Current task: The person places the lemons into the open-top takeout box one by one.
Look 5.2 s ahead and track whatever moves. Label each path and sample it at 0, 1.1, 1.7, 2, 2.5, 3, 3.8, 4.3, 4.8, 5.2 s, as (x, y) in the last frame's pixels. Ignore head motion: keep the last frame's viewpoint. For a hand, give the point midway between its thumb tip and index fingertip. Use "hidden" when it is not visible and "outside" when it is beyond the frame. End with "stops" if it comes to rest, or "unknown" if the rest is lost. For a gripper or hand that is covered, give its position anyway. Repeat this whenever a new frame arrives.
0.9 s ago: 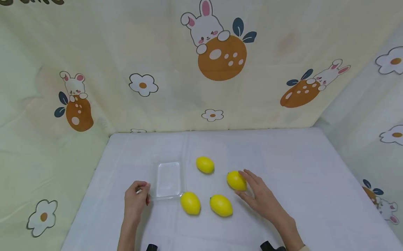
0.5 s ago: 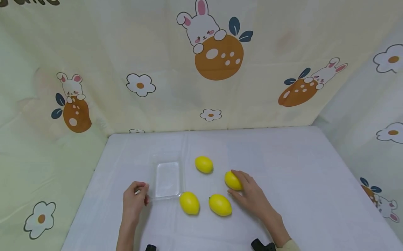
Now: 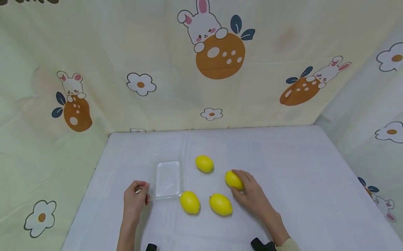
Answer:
yellow lemon: (234, 180) (172, 179) (161, 189) (165, 186) stops
yellow lemon: (221, 204) (221, 204) (221, 204) (221, 204) (221, 204) (220, 203) (219, 191) (197, 178) (170, 166) (157, 170)
right hand: (238, 178) (178, 178) (167, 186) (184, 185) (221, 197) (223, 201) (222, 189) (200, 177) (173, 165) (162, 168)

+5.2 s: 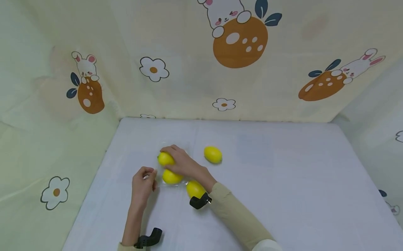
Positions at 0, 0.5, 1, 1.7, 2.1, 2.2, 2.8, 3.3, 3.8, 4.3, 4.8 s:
yellow lemon: (213, 155) (213, 155) (213, 155) (211, 154) (193, 155) (188, 156) (178, 161) stops
right hand: (171, 157) (170, 158) (201, 149) (216, 153) (199, 155) (193, 157) (185, 161) (198, 164) (209, 180) (200, 189) (200, 188)

